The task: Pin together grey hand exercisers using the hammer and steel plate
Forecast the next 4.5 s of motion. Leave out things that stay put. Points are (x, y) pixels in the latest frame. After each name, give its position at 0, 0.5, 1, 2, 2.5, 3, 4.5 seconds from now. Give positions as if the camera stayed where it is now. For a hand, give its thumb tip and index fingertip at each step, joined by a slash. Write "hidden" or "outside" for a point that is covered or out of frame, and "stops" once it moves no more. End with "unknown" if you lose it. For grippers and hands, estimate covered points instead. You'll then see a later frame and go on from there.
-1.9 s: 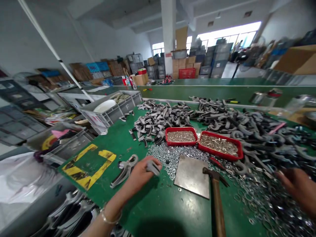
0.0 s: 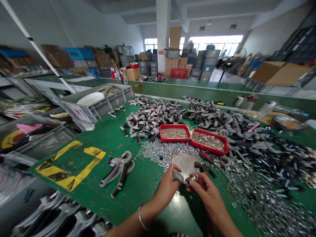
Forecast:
grey and black exerciser handle: (179, 178) (185, 201) (181, 173) (178, 170) (186, 179) (184, 183) (178, 183)
small steel spring: (193, 178) (189, 184) (182, 164) (177, 160) (184, 162) (181, 165) (177, 170)
black-knobbed adjusting screw: hidden hidden hidden hidden (261, 180) (196, 185) (186, 187)
left hand: (180, 182)/(180, 173) (191, 199)/(194, 195) (189, 166)/(188, 172) (186, 164)/(185, 168) (191, 165)/(194, 171) (187, 168)/(190, 170) (180, 174)/(181, 177)
right hand: (191, 180)/(191, 177) (191, 185)/(189, 184) (217, 181)/(215, 181) (251, 191)/(245, 187) (256, 181)/(254, 177) (200, 190)/(197, 185) (183, 191)/(183, 196)

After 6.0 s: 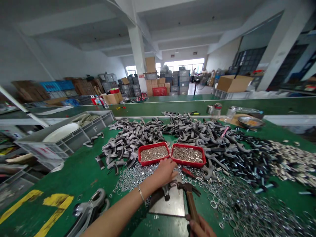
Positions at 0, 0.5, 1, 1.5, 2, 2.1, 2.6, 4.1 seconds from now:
wooden-handled claw hammer: hidden hidden (201, 200) (196, 197) (191, 193) (192, 193) (184, 183) hidden
grey and black exerciser handle: (161, 192) (161, 192) (161, 192) (161, 192) (165, 189) (165, 189) (165, 189) (177, 197)
left hand: (178, 175)/(177, 170) (185, 158)/(184, 153) (180, 153)/(181, 151) (205, 225)/(207, 226) (163, 179)/(162, 183) (165, 179)/(163, 182) (170, 202)/(165, 171) (178, 153)/(176, 152)

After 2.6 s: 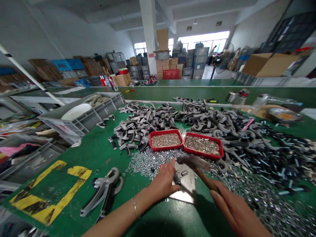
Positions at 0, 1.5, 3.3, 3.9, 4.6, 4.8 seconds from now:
grey and black exerciser handle: (176, 176) (191, 187) (178, 193) (174, 185) stops
grey hooked exerciser handle: hidden (195, 159) (178, 169) (177, 172) stops
small steel spring: (185, 173) hidden (184, 180) (185, 178) stops
left hand: (181, 190)/(177, 160) (200, 144)/(197, 144) (182, 176)/(179, 176) unknown
right hand: (208, 193)/(201, 183) (205, 181)/(201, 178) (191, 171)/(189, 169) (197, 143)/(195, 143) (210, 176)/(207, 175) (196, 177)/(197, 182)

